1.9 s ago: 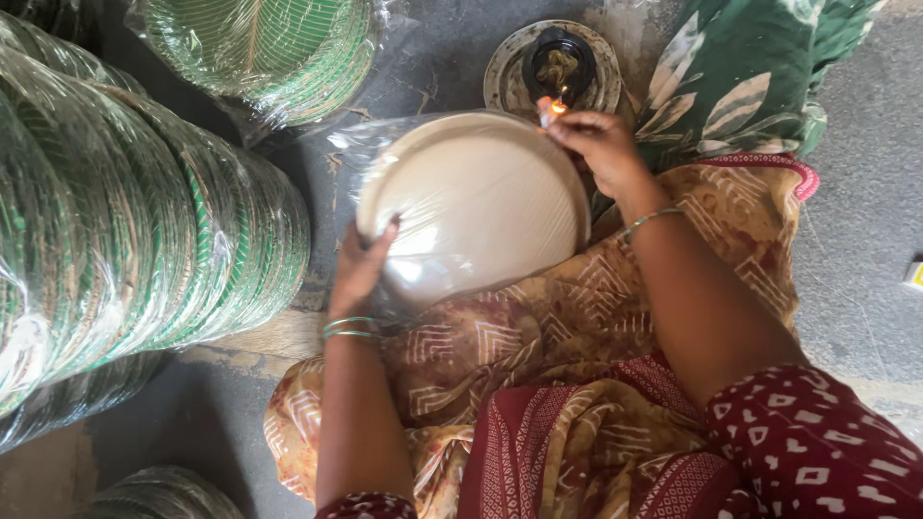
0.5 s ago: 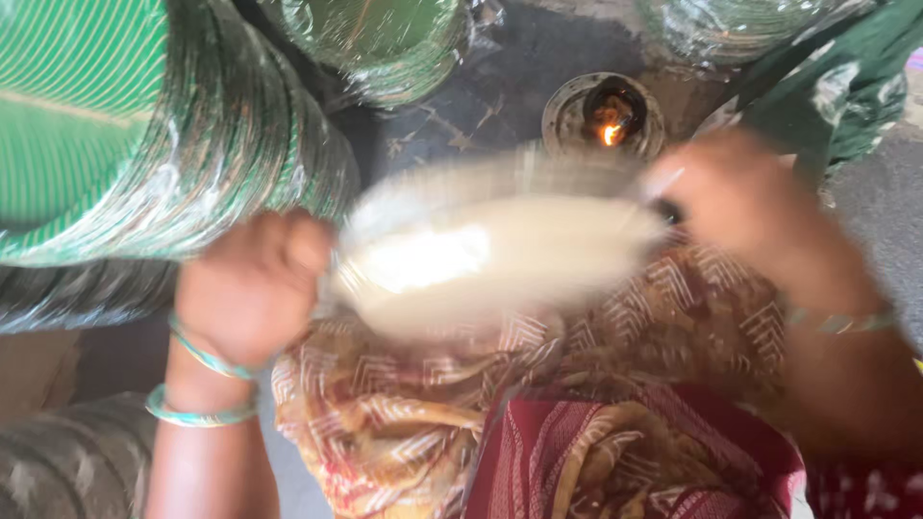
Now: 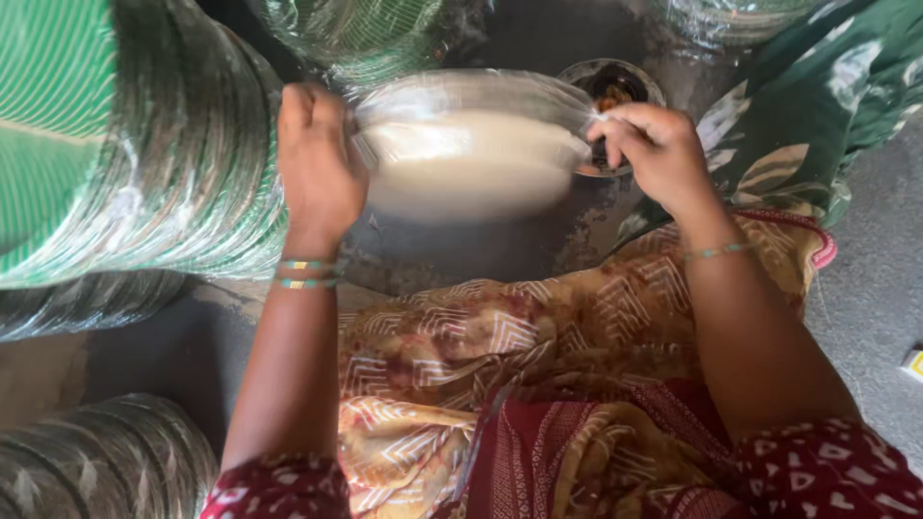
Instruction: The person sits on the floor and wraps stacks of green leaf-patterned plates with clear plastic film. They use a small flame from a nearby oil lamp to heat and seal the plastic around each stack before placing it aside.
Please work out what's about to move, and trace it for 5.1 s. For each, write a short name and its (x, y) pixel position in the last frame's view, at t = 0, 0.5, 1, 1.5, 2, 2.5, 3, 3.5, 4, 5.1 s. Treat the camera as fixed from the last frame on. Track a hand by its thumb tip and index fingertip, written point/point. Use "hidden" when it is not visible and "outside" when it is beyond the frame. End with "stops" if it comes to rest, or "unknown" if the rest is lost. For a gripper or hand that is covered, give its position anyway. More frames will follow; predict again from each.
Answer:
stack of green leaf-patterned plates in plastic film: (469, 147) (529, 194) (505, 204) (529, 226) (532, 191) (525, 187) (399, 206) outside outside outside
left hand: (339, 144)/(340, 136) (441, 121)/(435, 132) (415, 109)/(414, 122) (534, 126)/(522, 126) (460, 219)/(435, 196) (461, 189)/(431, 153) (404, 337)/(360, 336) (36, 171)/outside outside (206, 45)/outside
right hand: (608, 143)/(597, 144) (629, 135)/(624, 126) (595, 172)/(607, 149) (543, 161)/(542, 148) (620, 121)/(616, 123) (625, 134)/(625, 127) (659, 235)/(594, 168) (126, 20)/outside outside (451, 135)/(443, 122)

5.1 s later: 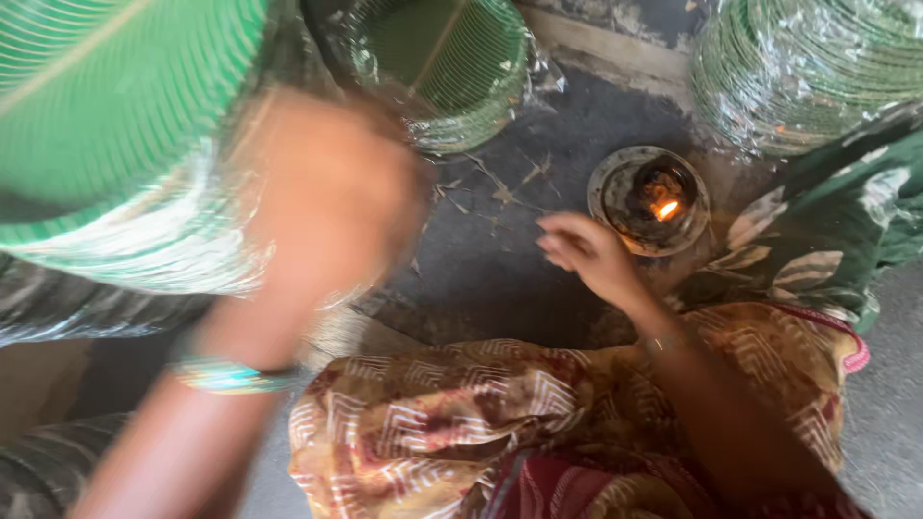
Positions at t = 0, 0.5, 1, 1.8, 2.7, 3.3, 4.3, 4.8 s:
stack of green leaf-patterned plates in plastic film: (437, 61) (425, 42) (568, 2) (497, 237) (502, 238) (590, 389) (561, 268) (558, 273)
left hand: (373, 146)/(371, 71) (375, 85)/(356, 79) outside (384, 314)/(384, 310) (447, 309)/(445, 305) (372, 357)/(373, 351) (511, 184)/(505, 185) (511, 183)/(506, 178)
right hand: (549, 239)/(540, 222) (606, 275)/(595, 263) (626, 252)/(635, 217) (630, 313)/(626, 305) (581, 298)/(574, 315) (732, 307)/(728, 303) (660, 224)/(659, 218) (664, 237)/(677, 221)

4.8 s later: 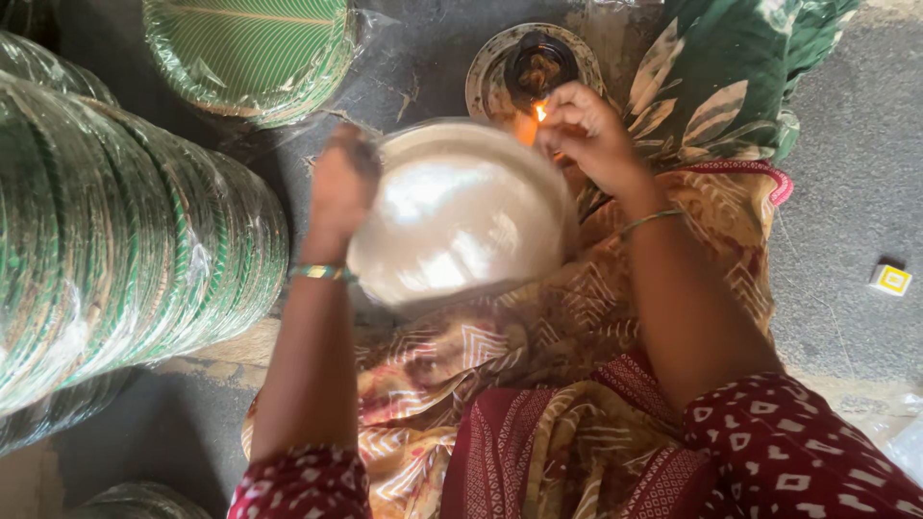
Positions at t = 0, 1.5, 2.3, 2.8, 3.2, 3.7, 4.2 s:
stack of green leaf-patterned plates in plastic film: (461, 213) (473, 206) (384, 184) (403, 181) (457, 291) (431, 204) (461, 190)
left hand: (370, 144)/(365, 140) (410, 249)/(379, 233) (390, 292)/(346, 245) (378, 288)/(374, 278) (187, 296)/(176, 293) (306, 172)/(296, 164) (362, 132)/(362, 140)
right hand: (543, 139)/(550, 118) (549, 128)/(546, 130) (490, 192)/(486, 156) (511, 214)/(513, 204) (562, 100)/(556, 102) (523, 128)/(522, 137) (538, 112)/(533, 107)

